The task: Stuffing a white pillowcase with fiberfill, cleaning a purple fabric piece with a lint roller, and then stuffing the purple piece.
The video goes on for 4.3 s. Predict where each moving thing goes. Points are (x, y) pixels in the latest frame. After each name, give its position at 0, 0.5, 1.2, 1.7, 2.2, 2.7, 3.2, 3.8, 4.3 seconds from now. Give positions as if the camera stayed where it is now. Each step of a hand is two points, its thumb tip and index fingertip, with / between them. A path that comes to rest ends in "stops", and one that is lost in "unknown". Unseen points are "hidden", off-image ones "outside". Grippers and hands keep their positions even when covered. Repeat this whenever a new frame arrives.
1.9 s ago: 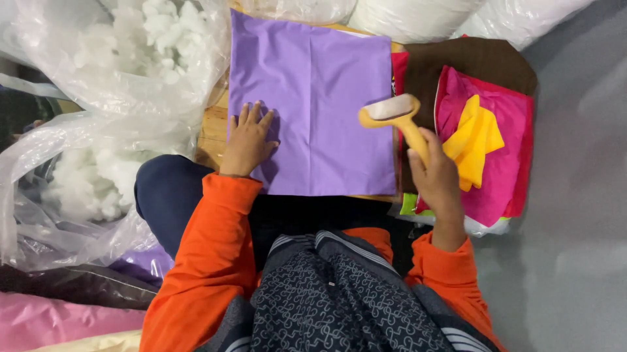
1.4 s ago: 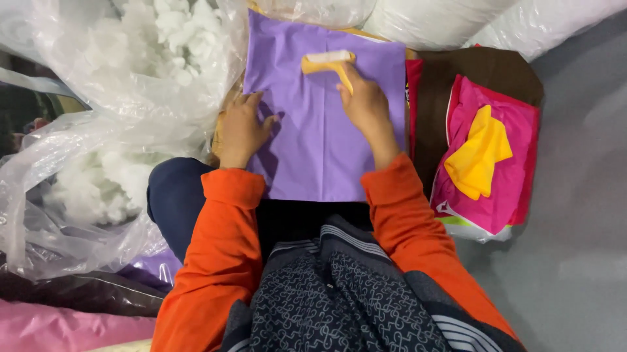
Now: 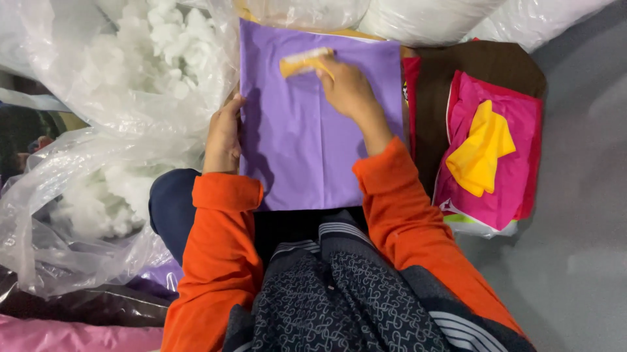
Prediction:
yellow-handled lint roller: (312, 65) (352, 162) (323, 132) (383, 146) (356, 57) (393, 163) (373, 48) (396, 144) (358, 59)
left hand: (243, 95)/(253, 98) (239, 94)/(242, 98) (239, 93)/(245, 101) (242, 94)/(246, 97) (244, 95)/(250, 95) (238, 93)/(243, 96) (244, 96)/(252, 94) (241, 98)/(247, 99) (256, 97)/(256, 91)
right hand: (322, 72)/(319, 64) (371, 181)/(359, 160) (345, 151)/(332, 134) (403, 159)/(395, 149) (367, 72)/(369, 50) (413, 177)/(406, 158) (384, 50)/(384, 53) (418, 159)/(412, 145) (372, 70)/(368, 54)

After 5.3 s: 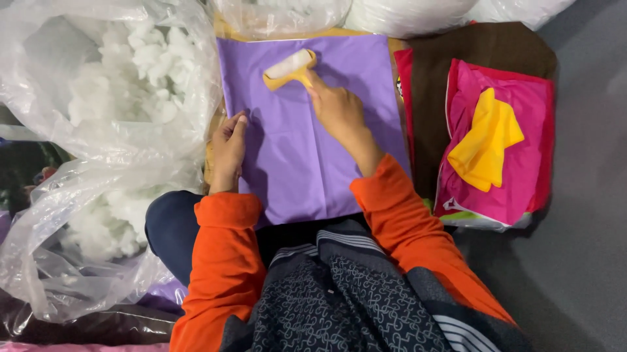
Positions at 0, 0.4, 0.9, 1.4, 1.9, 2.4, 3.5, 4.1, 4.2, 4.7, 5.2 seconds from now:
yellow-handled lint roller: (297, 73) (379, 185) (462, 108) (456, 122) stops
purple zippered pillowcase: (313, 125) (315, 127) (320, 127) (314, 127) (317, 151) (313, 150) (404, 160) (341, 173) (319, 176) (352, 172) (324, 151)
left hand: (241, 116)/(242, 110) (251, 118)/(248, 111) (259, 123)/(247, 108) (277, 125)/(264, 106) (299, 131)/(299, 134) (284, 140)/(301, 137) (285, 180)/(281, 157) (240, 156)/(271, 145) (207, 162)/(240, 146) (214, 201)/(263, 164) (221, 179)/(264, 127)
right hand: (311, 92)/(304, 71) (405, 199)/(389, 181) (470, 131)/(491, 116) (313, 59)/(307, 32) (297, 135)/(297, 131) (359, 131)/(368, 133) (549, 148)/(532, 130) (420, 151)/(413, 133) (402, 157)/(394, 146) (456, 142)/(444, 120) (391, 160)/(428, 117)

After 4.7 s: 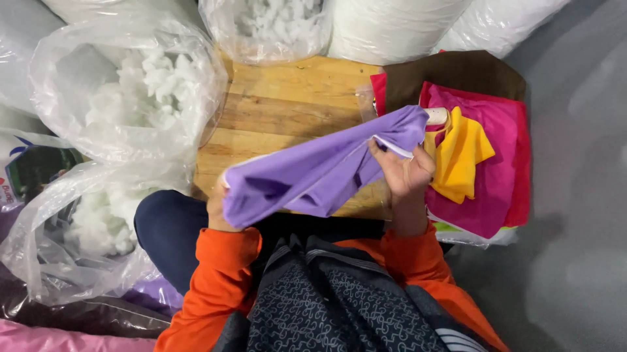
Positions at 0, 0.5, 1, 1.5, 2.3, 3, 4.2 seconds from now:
purple zippered pillowcase: (318, 166) (294, 147) (296, 166) (297, 184) (308, 172) (316, 168) (309, 165)
left hand: (188, 179)/(234, 151) (195, 160)/(238, 119) (273, 174)/(267, 159) (270, 178)/(275, 156) (242, 154)/(246, 171) (231, 178)/(249, 144) (231, 150)/(235, 125)
right hand: (415, 142)/(404, 123) (358, 158)/(389, 120) (359, 151)/(370, 154) (332, 165)/(321, 153) (356, 196)/(362, 166) (403, 147)/(399, 140) (384, 154)/(394, 146)

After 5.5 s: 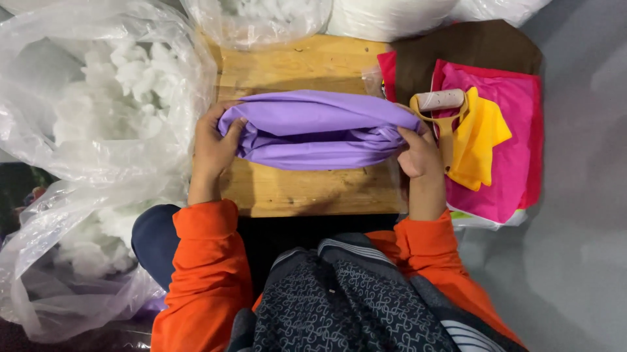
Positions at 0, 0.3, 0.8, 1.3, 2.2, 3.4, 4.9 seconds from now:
purple zippered pillowcase: (315, 129) (313, 133) (313, 117) (313, 137) (309, 127) (307, 137) (299, 136)
left hand: (244, 120)/(243, 102) (218, 117)/(214, 84) (226, 122)/(222, 125) (250, 144)/(258, 110) (261, 142)/(255, 92) (291, 157)/(287, 122) (141, 141)/(84, 98)
right hand: (394, 124)/(397, 108) (416, 120)/(402, 95) (399, 127)/(413, 115) (388, 145)/(370, 140) (331, 162)/(310, 110) (329, 154)/(335, 122) (155, 129)/(152, 111)

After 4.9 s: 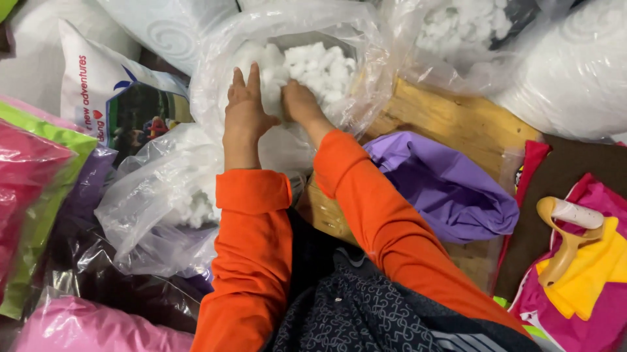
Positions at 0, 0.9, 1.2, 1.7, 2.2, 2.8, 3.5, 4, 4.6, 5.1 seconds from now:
bunch of white fiberfill: (271, 78) (475, 181) (461, 200) (431, 175) (424, 164) (418, 168) (430, 178) (429, 176) (414, 160) (446, 179)
left hand: (277, 124)/(252, 65) (472, 194)/(476, 162) (445, 206)/(467, 197) (398, 194)/(421, 177) (395, 186)/(395, 164) (389, 184)/(409, 159) (355, 213)/(331, 183) (400, 185)/(404, 179) (385, 166)/(385, 162) (425, 191)/(442, 164)
right hand: (283, 113)/(286, 95) (461, 195)/(474, 183) (467, 223)/(476, 208) (449, 212)/(453, 182) (451, 198)/(455, 170) (411, 184)/(417, 169) (448, 251)/(459, 237) (449, 196)/(456, 187) (444, 187)/(444, 177) (376, 237)/(387, 227)

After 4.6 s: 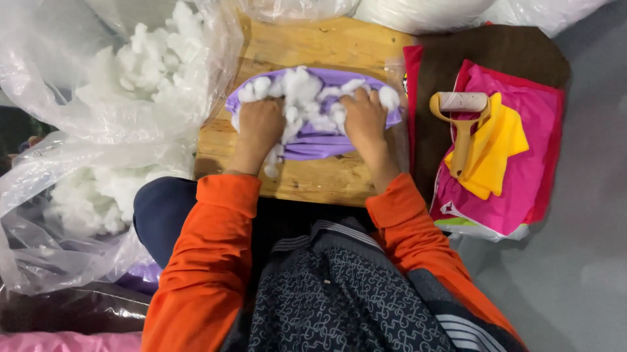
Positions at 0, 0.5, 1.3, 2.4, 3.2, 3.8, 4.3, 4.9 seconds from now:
purple zippered pillowcase: (313, 113) (313, 113) (318, 111) (319, 107) (319, 108) (320, 102) (320, 110) (328, 110)
bunch of white fiberfill: (310, 102) (318, 102) (324, 103) (318, 101) (318, 106) (321, 101) (320, 110) (326, 111)
left hand: (280, 115)/(280, 112) (297, 119)/(304, 88) (269, 106)/(272, 104) (314, 119)/(302, 94) (240, 106)/(238, 104) (244, 86)/(241, 87) (272, 91)/(255, 82) (241, 84)/(234, 77)
right hand: (344, 118)/(340, 108) (270, 179)/(273, 165) (332, 118)/(333, 112) (333, 118)/(329, 97) (407, 76)/(413, 60) (396, 76)/(382, 72) (378, 102)/(375, 97) (435, 91)/(435, 94)

